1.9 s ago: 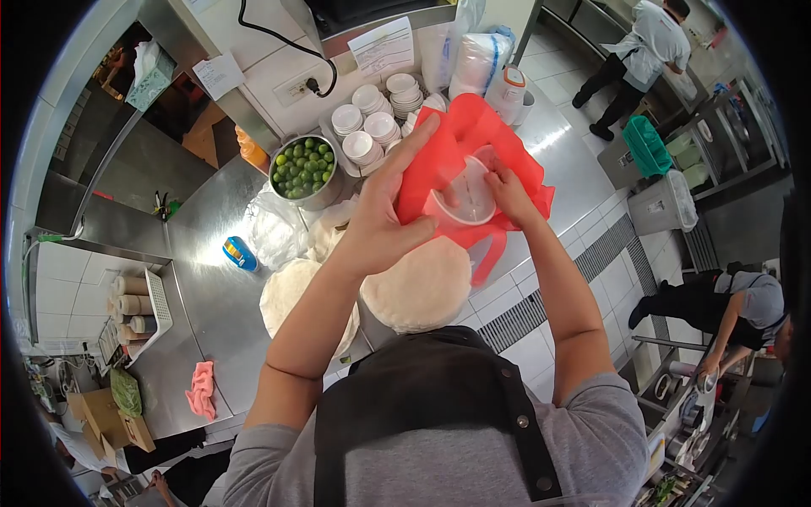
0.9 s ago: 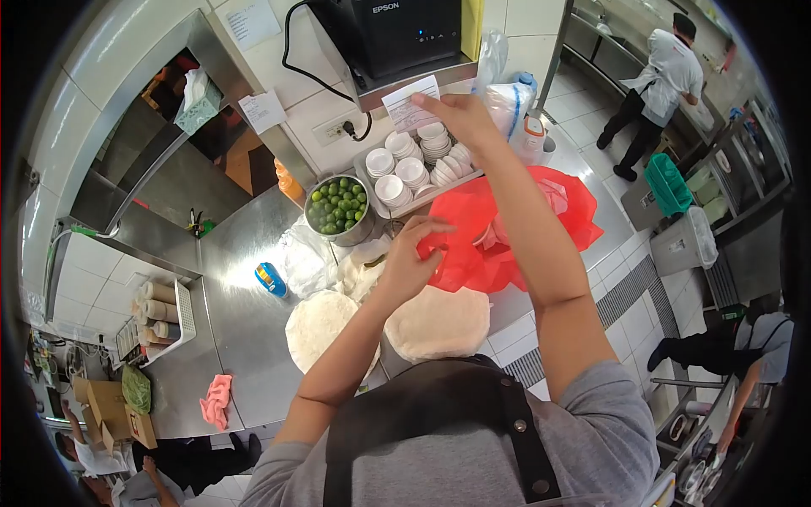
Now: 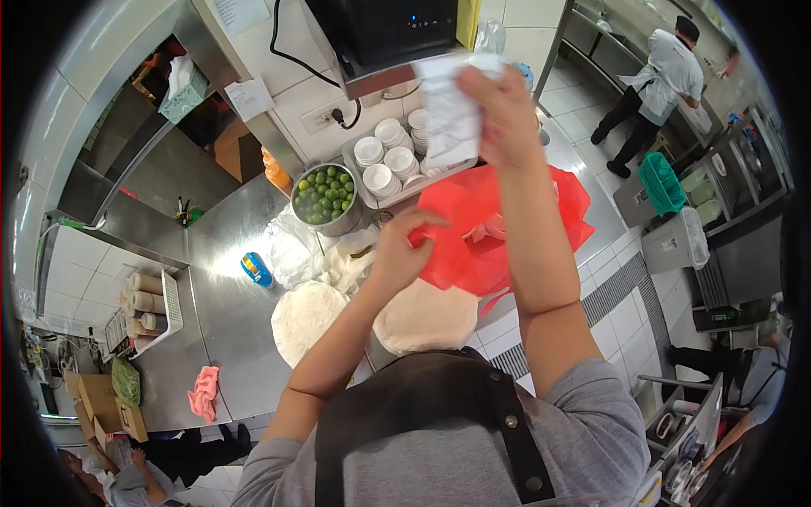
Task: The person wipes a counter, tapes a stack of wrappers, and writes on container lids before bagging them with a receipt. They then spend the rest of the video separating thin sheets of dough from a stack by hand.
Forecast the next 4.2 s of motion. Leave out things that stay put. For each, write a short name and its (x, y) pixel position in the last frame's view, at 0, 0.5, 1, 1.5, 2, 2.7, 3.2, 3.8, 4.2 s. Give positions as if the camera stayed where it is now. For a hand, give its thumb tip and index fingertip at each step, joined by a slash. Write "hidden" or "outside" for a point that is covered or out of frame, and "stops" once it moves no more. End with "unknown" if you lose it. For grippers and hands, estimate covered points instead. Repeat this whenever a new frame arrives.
red plastic bag: (494, 228) (499, 210) (496, 213) (473, 213) (480, 194) (458, 205) (254, 307) (197, 228) (181, 234)
white paper receipt: (452, 112) (509, 209) (506, 205) (508, 221) hidden hidden hidden hidden hidden
left hand: (422, 243)/(445, 225) (431, 221)/(459, 197) (423, 226)/(447, 209) (370, 203)/(380, 164) (541, 139)/(551, 96) (326, 337)/(329, 322) (175, 357)/(200, 342) (193, 304)/(201, 297) (221, 326)/(196, 314)
right hand: (451, 81)/(443, 81) (504, 196)/(507, 178) (500, 196)/(497, 177) (578, 220)/(588, 201) (555, 122)/(526, 101) outside unknown

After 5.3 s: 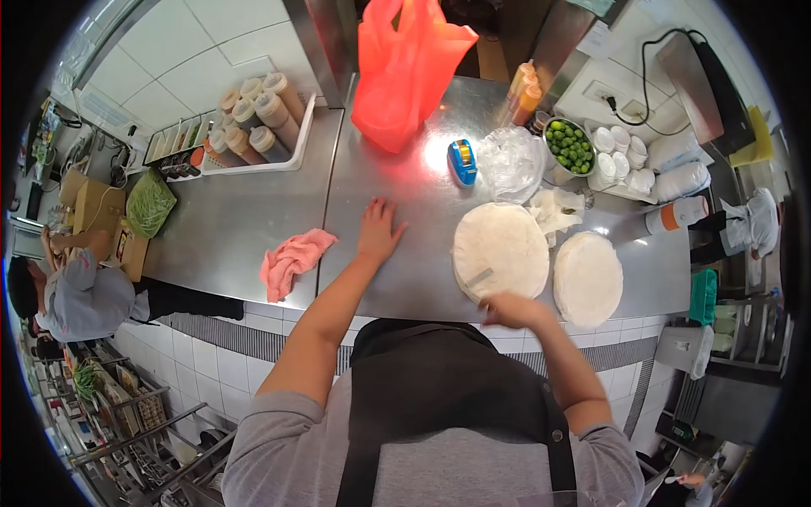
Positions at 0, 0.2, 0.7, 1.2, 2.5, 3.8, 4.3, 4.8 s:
pink cleaning cloth: (294, 260) (294, 260) (294, 260) (294, 260) (417, 324) (326, 230) stops
left hand: (405, 225)/(393, 201) (428, 234)/(411, 206) (441, 267)/(408, 233) (426, 290)/(398, 257) (409, 338)/(422, 335) (499, 260)/(491, 256) (497, 236)/(485, 239) (495, 231)/(492, 225)
right hand: (483, 329)/(482, 312) (484, 339)/(482, 323) (492, 318)/(489, 305) (456, 298)/(459, 266) (475, 248)/(480, 248) (501, 265)/(499, 262) (505, 243)/(509, 239) (535, 241)/(538, 247)

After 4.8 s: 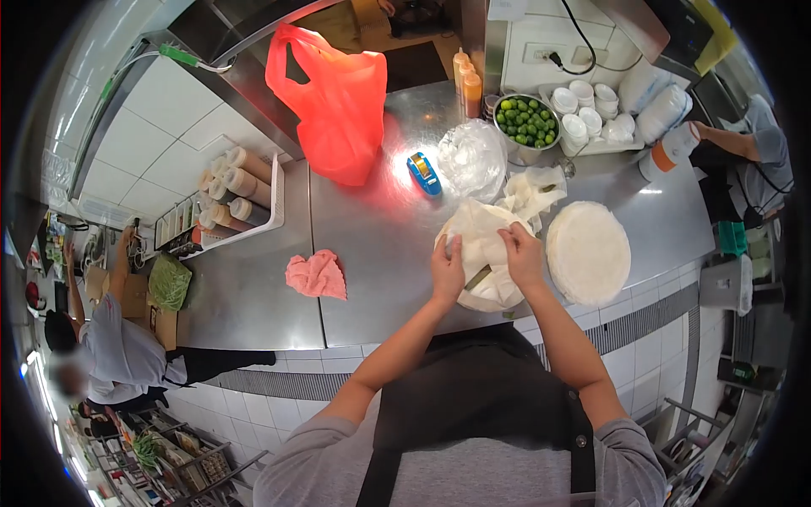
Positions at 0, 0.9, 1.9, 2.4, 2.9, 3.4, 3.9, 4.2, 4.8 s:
thin round dough sheet: (484, 247) (650, 202) (586, 252) stops
left hand: (458, 237)/(457, 230) (436, 245)/(428, 247) (435, 245)/(427, 251) (435, 246)/(429, 254) (436, 247)/(429, 254) (434, 248)/(425, 251) (435, 247)/(425, 253) stops
right hand: (505, 234)/(511, 239) (647, 190)/(650, 193) (620, 245)/(626, 243) (586, 307)/(588, 291) (594, 304)/(595, 292) (598, 294)/(599, 289) (578, 222)/(573, 211) stops

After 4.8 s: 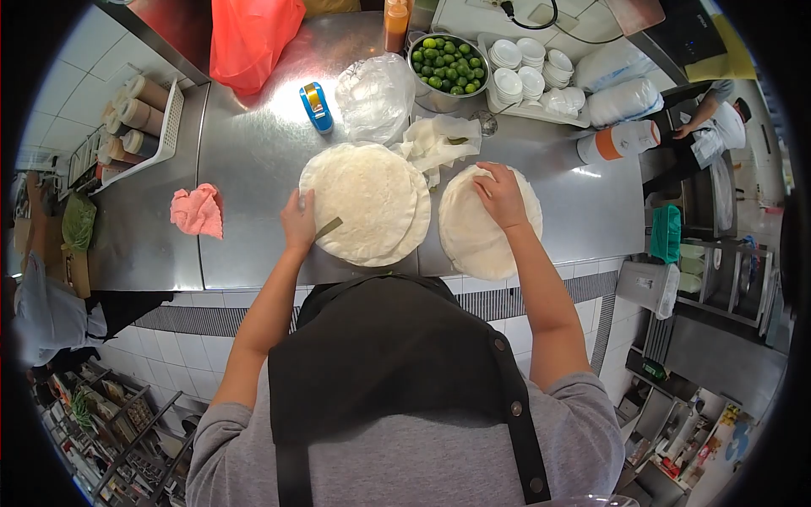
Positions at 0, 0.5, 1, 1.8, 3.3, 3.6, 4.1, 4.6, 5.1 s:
thin round dough sheet: (361, 203) (361, 203) (361, 203) (363, 201) (372, 197) (371, 198) (377, 209) stops
left hand: (312, 190)/(305, 199) (312, 189)/(305, 199) (312, 190)/(305, 199) (314, 197)/(311, 201) (351, 194)/(351, 203) (366, 194)/(366, 192) (375, 199)/(378, 193) (346, 187)/(340, 179) (358, 171)/(357, 160)
right hand: (477, 186)/(477, 179) (482, 181)/(484, 176) (458, 197)/(489, 165) (470, 203)/(507, 184) (377, 216)/(381, 214) (372, 202)/(382, 209) (406, 212)/(414, 212) (396, 190)/(392, 184) (419, 192)/(417, 193)

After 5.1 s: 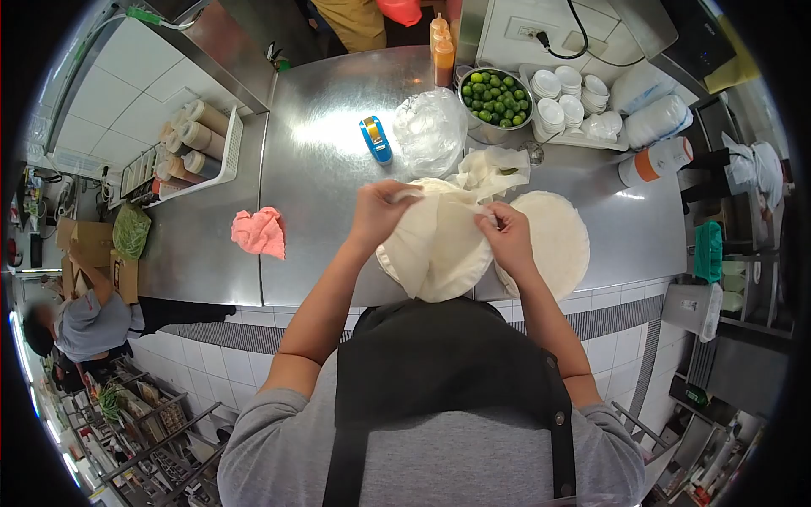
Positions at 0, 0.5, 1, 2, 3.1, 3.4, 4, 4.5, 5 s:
thin round dough sheet: (433, 234) (444, 234) (408, 202) (254, 189) (570, 229) (545, 246) stops
thin round dough sheet: hidden hidden (474, 201) (429, 218) (447, 223) (447, 223) (433, 227) (420, 224) (433, 218)
left hand: (422, 200)/(420, 190) (449, 210)/(452, 217) (330, 176)/(344, 179) (195, 157)/(210, 154) (546, 250)/(546, 246) (509, 278)/(517, 277) (423, 238)/(427, 229) (384, 209)/(380, 207) (429, 221)/(426, 209)
right hand: (476, 220)/(475, 221) (473, 208)/(473, 207) (506, 208)/(501, 209) (466, 218)/(475, 226) (602, 272)/(602, 257) (569, 297)/(565, 284) (516, 242)/(547, 213) (441, 234)/(451, 198) (430, 225)/(435, 215)

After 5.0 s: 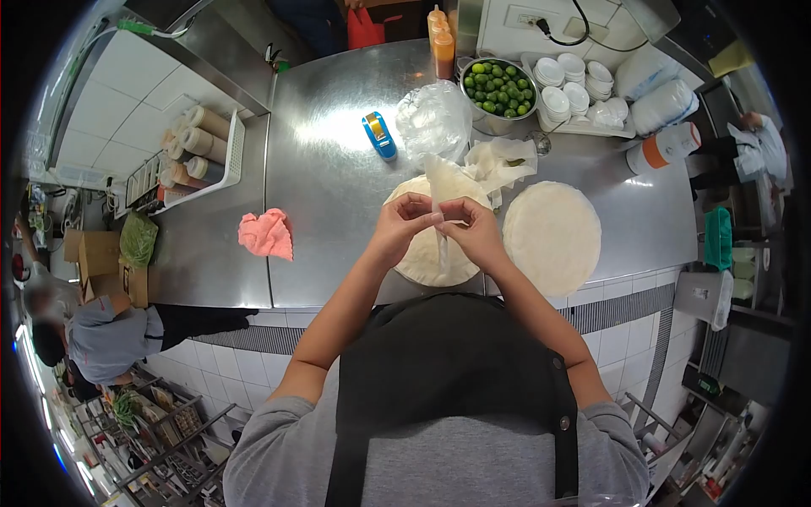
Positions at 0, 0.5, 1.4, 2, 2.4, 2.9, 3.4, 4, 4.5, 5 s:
thin round dough sheet: (440, 213) (444, 212) (442, 222) (444, 220) (443, 227) (443, 232) (451, 239) (445, 234) stops
left hand: (436, 217)/(433, 204) (439, 225)/(437, 209) (422, 205)/(425, 200) (404, 192)/(407, 201) (440, 195)/(429, 191) (456, 204)/(460, 199) (458, 215)/(450, 195) (445, 211)/(443, 202) (443, 213)/(441, 202) (450, 208)/(449, 191)
right hand: (437, 221)/(442, 210) (445, 217)/(447, 216) (472, 223)/(477, 226) (477, 205)/(477, 205) (461, 220)/(455, 213) (473, 202)/(477, 205) (476, 214)/(462, 209) (473, 217)/(484, 206) (448, 210)/(459, 200) (462, 195)/(474, 191)

